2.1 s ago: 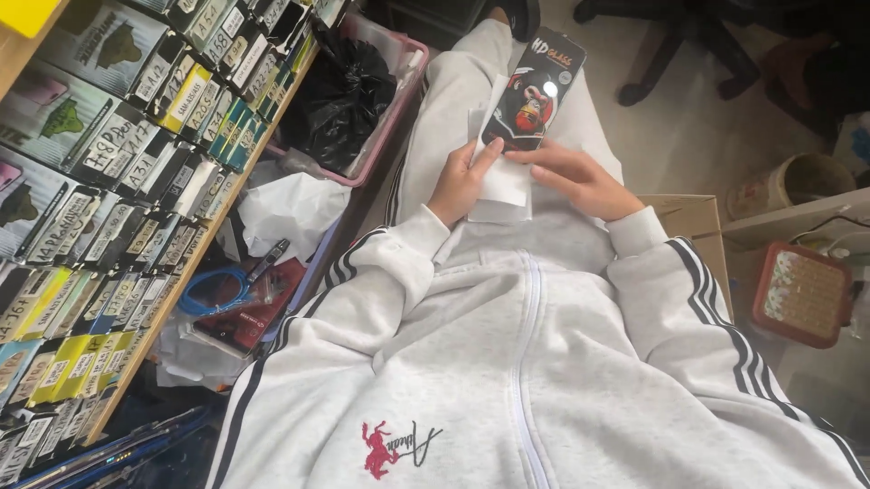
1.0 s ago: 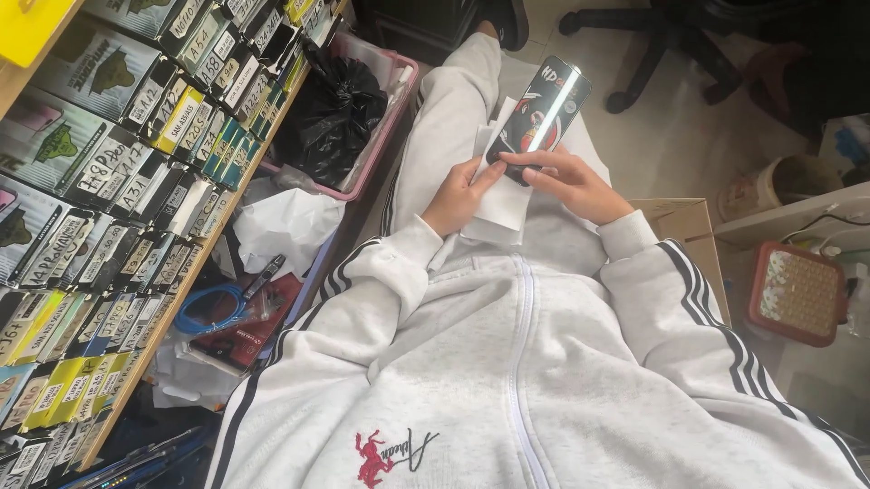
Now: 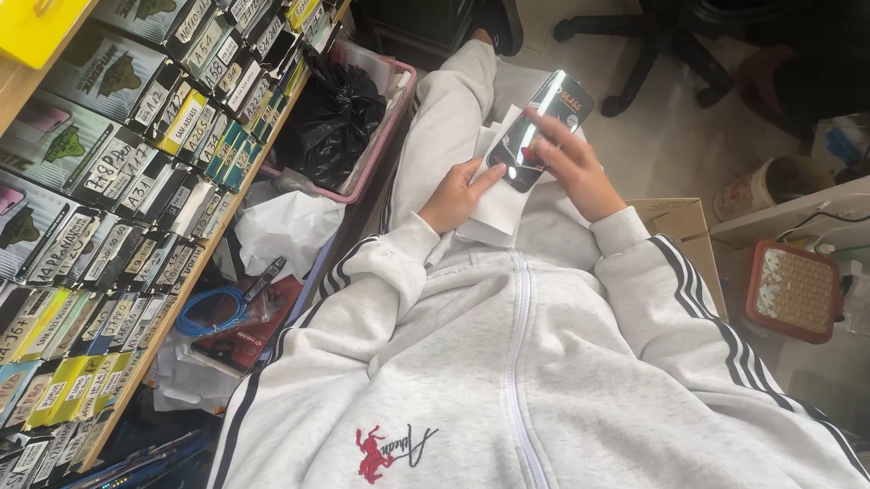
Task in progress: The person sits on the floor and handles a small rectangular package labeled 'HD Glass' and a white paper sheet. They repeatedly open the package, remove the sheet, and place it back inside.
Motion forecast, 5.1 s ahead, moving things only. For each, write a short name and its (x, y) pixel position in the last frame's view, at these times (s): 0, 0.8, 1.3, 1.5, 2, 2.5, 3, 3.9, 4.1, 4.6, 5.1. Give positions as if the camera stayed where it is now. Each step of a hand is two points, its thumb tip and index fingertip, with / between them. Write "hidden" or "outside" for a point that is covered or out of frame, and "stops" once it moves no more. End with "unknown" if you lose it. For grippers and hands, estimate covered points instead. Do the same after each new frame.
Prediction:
black HD Glass screen protector: (541, 130) (534, 136) (592, 98) (589, 95) (561, 109) (540, 134) hidden hidden hidden hidden hidden
white translucent paper sleeve: (506, 187) (501, 194) (508, 193) (507, 194) (512, 193) (507, 195) (500, 186) (675, 265) (631, 288) (610, 286) hidden
stack of white sleeved screen protectors: (488, 197) (483, 181) (486, 179) (487, 180) (488, 177) (484, 179) (483, 172) (491, 177) (493, 177) (486, 177) (480, 172)
left hand: (504, 165)/(508, 184) (497, 160)/(511, 176) (502, 168)/(505, 184) (512, 169)/(514, 187) (506, 166)/(508, 181) (503, 164)/(489, 188) (490, 150)/(474, 176) (497, 167)/(505, 162) (497, 166)/(505, 160) (489, 167)/(500, 159) (476, 164)/(490, 149)
right hand: (537, 141)/(528, 111) (536, 140)/(533, 119) (600, 105)/(601, 99) (593, 100)/(598, 94) (559, 115)/(560, 102) (557, 125)/(572, 89) (546, 133)/(528, 131) (710, 271)/(716, 268) (654, 300)/(661, 297) (635, 300)/(645, 306) (582, 104)/(575, 96)

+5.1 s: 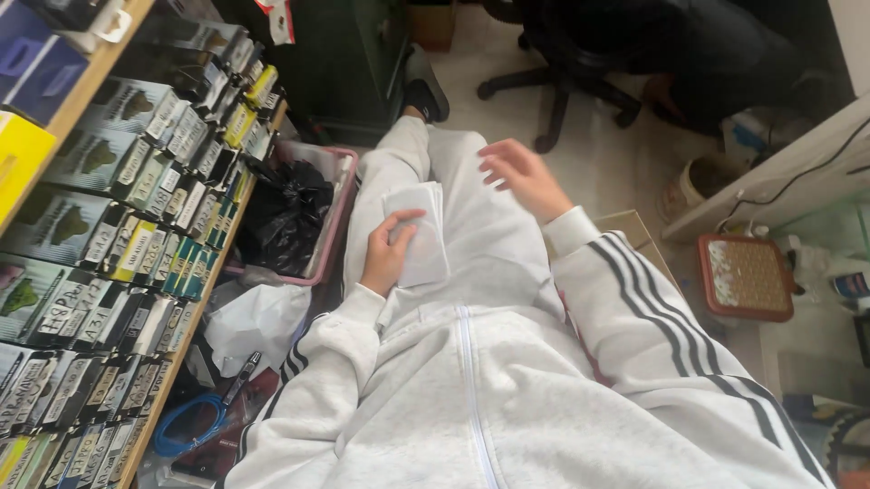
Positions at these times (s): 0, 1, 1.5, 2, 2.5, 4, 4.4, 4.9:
black HD Glass screen protector: hidden hidden (463, 178) (498, 147) (449, 190) (435, 183) stops
white translucent paper sleeve: (415, 236) (438, 214) (438, 219) (435, 217) (430, 227) (420, 225) stops
left hand: (414, 227)/(423, 212) (430, 224)/(434, 223) (434, 223)/(436, 228) (428, 218)/(432, 221) (427, 214)/(430, 238) (417, 211)/(422, 229) (416, 215)/(420, 233) (416, 218)/(422, 228)
right hand: (487, 161)/(483, 154) (472, 167)/(465, 175) (484, 155)/(478, 162) (525, 142)/(523, 148) (471, 159)/(468, 176) (436, 203)/(424, 171) (440, 190)/(425, 173) (426, 227)/(407, 203)

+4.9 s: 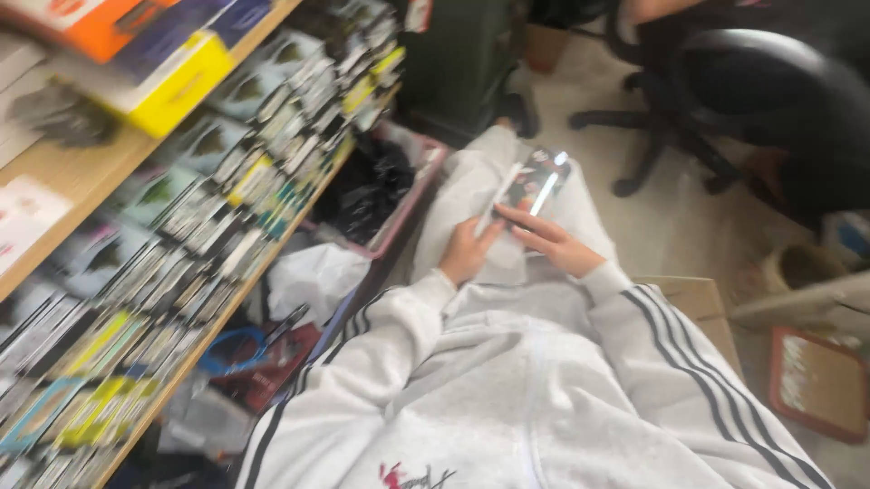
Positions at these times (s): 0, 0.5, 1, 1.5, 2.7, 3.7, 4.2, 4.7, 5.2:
right hand: (514, 226)/(501, 198) (544, 181)/(551, 150) (528, 199)/(515, 177) (519, 216)/(513, 181) (543, 197)/(524, 187) (563, 178)/(567, 152) (525, 213)/(506, 194) (532, 204)/(531, 170) (557, 184)/(566, 153)

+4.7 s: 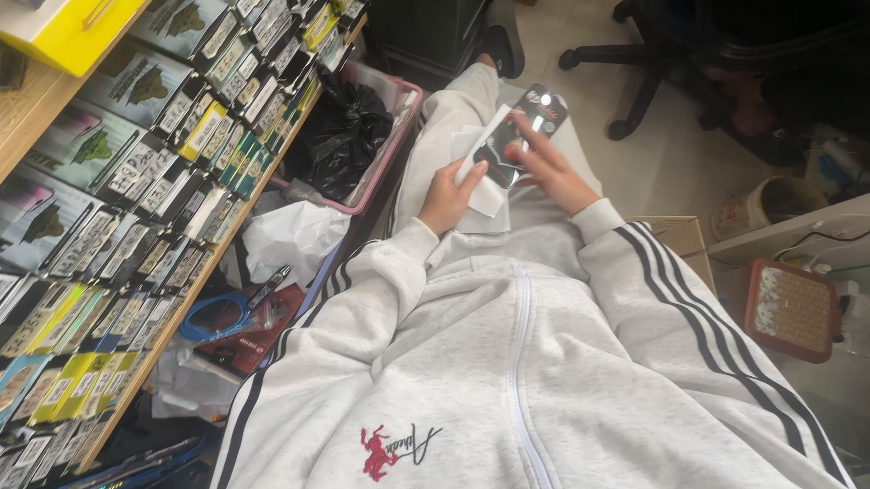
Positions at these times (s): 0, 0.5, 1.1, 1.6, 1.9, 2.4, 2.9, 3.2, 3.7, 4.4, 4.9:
black HD Glass screen protector: (521, 136) (516, 133) (502, 117) (523, 137) (519, 131) (523, 145) (523, 137) (525, 141) (520, 139) (522, 144) (519, 134)
left hand: (482, 164)/(483, 180) (483, 158)/(484, 179) (469, 152)/(473, 168) (488, 163)/(486, 184) (484, 159)/(485, 178) (489, 168)/(486, 189) (487, 162)/(487, 182) (490, 164)/(488, 184) (486, 162)/(485, 183) stops
right hand: (517, 150)/(515, 114) (543, 127)/(551, 92) (510, 170)/(484, 172) (546, 126)/(564, 87) (500, 178)/(485, 145) (548, 122)/(560, 88) (497, 189)/(480, 153) (523, 142)/(513, 117) (504, 167)/(502, 126) (538, 125)/(547, 94) (503, 168)/(489, 144)

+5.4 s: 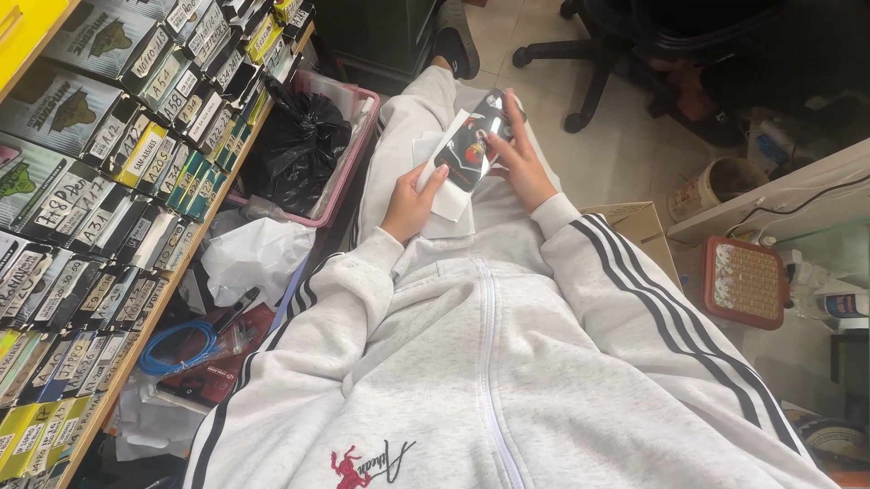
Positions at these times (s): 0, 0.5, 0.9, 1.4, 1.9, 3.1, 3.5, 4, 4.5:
black HD Glass screen protector: (472, 141) (458, 124) (461, 126) (463, 130) (461, 127) (476, 143) (474, 140) (477, 145) (475, 139)
white translucent paper sleeve: (449, 179) (435, 168) (439, 170) (439, 169) (438, 170) (450, 182) stops
left hand: (448, 164)/(450, 182) (431, 158)/(438, 174) (436, 158)/(440, 177) (436, 156)/(440, 177) (434, 155)/(439, 173) (452, 165)/(453, 185) (446, 162)/(448, 183) (455, 166)/(454, 188) (447, 163)/(449, 185)
right hand: (489, 132)/(501, 91) (458, 190)/(435, 172) (489, 136)/(474, 119) (479, 149)/(475, 110) (473, 168)/(452, 155) (487, 136)/(497, 95) (459, 186)/(441, 157) (485, 137)/(490, 99) (474, 152)/(465, 120)

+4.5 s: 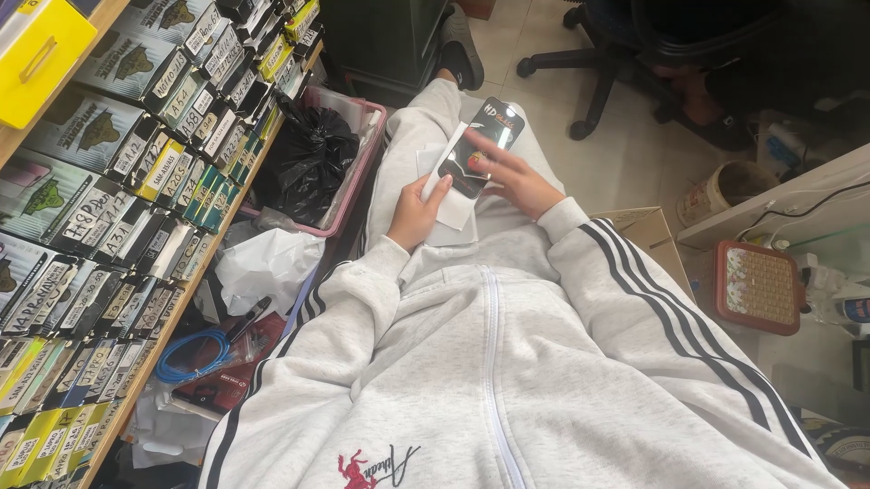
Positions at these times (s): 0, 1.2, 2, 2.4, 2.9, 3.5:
black HD Glass screen protector: (480, 147) (514, 121) (499, 121) (481, 146) (486, 149) (480, 154)
white translucent paper sleeve: (454, 187) (458, 201) (467, 209) stops
right hand: (479, 160)/(470, 129) (522, 127)/(520, 122) (515, 133)/(506, 120) (499, 154)/(489, 140) (501, 153)/(510, 105) (502, 150)/(502, 114)

